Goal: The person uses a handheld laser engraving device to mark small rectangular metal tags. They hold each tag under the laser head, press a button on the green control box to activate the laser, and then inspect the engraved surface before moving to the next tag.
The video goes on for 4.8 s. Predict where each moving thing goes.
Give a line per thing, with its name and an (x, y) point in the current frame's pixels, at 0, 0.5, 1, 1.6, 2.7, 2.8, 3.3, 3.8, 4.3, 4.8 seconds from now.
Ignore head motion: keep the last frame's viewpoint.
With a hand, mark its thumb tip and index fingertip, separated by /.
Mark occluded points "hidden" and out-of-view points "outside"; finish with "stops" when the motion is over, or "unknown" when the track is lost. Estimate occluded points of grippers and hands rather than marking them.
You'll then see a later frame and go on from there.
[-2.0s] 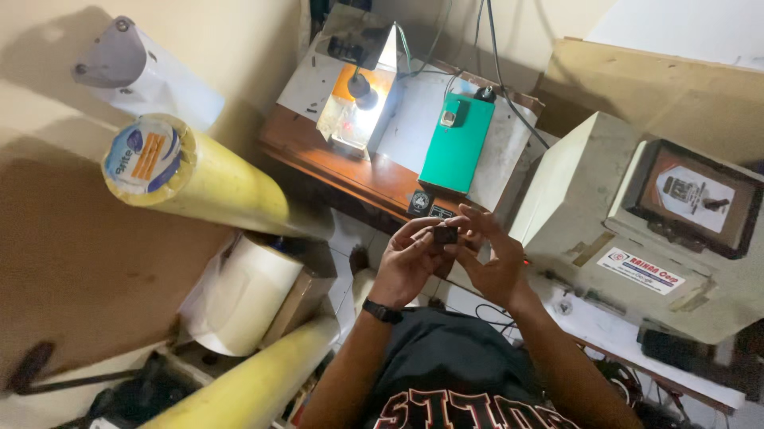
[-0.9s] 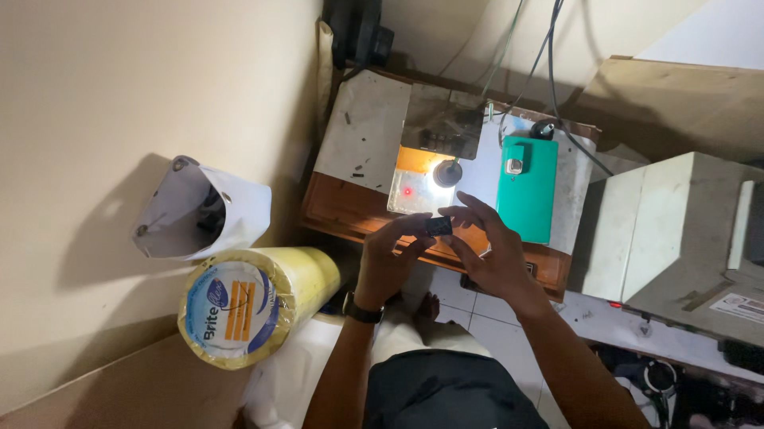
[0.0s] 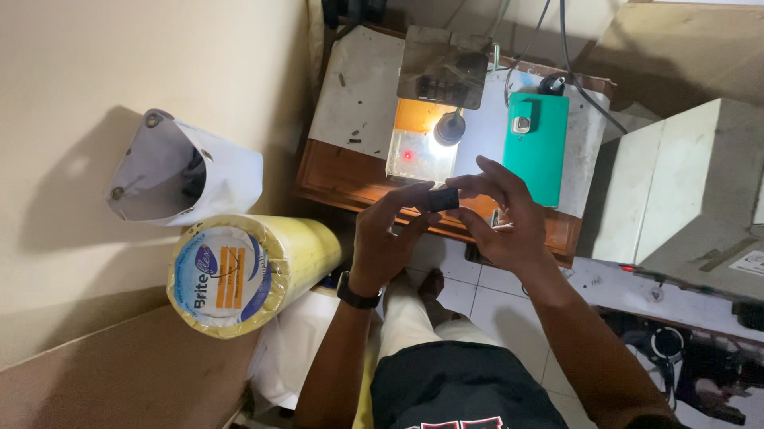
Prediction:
small black tag with white markings: (443, 199) (451, 195) (458, 193) (440, 180) (428, 129) stops
left hand: (438, 213)/(430, 183) (442, 207)/(435, 178) (470, 210)/(449, 183) (449, 191)/(440, 169) (430, 140)/(425, 122) stops
right hand: (450, 210)/(483, 156) (461, 210)/(496, 163) (465, 205)/(494, 179) (447, 199)/(462, 178) (534, 176)/(541, 160) (539, 168)/(545, 150) (520, 151)/(529, 132) stops

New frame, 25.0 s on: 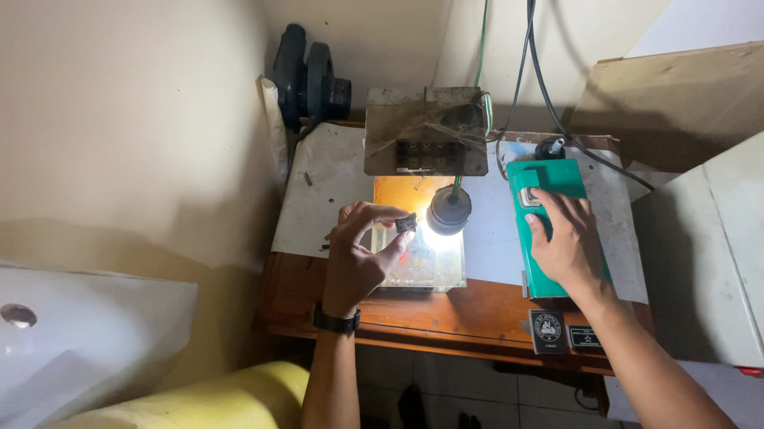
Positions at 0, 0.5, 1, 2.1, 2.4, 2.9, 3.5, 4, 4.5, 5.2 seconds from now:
small black tag with white markings: (406, 223) (414, 262) (466, 309) (466, 313) (463, 308) (457, 300) (411, 254) (396, 211) (401, 211) (402, 210)
thin black offcut strip: hidden hidden hidden (490, 316) (497, 322) (507, 341) (489, 314) stops
left hand: (406, 236)/(406, 215) (420, 278)/(412, 253) (476, 325)/(463, 298) (480, 331)/(464, 299) (474, 326)/(458, 297) (467, 317)/(453, 288) (419, 269)/(407, 238) (400, 226)/(389, 195) (404, 225)/(397, 194) (405, 226)/(400, 194)
right hand: (531, 217)/(532, 193) (538, 215)/(545, 194) (484, 329)/(476, 275) (494, 312)/(492, 304) (499, 317)/(493, 312) (513, 329)/(500, 334) (489, 296)/(482, 295) (535, 233)/(537, 206) (532, 224)/(533, 198) (532, 222)/(533, 194)

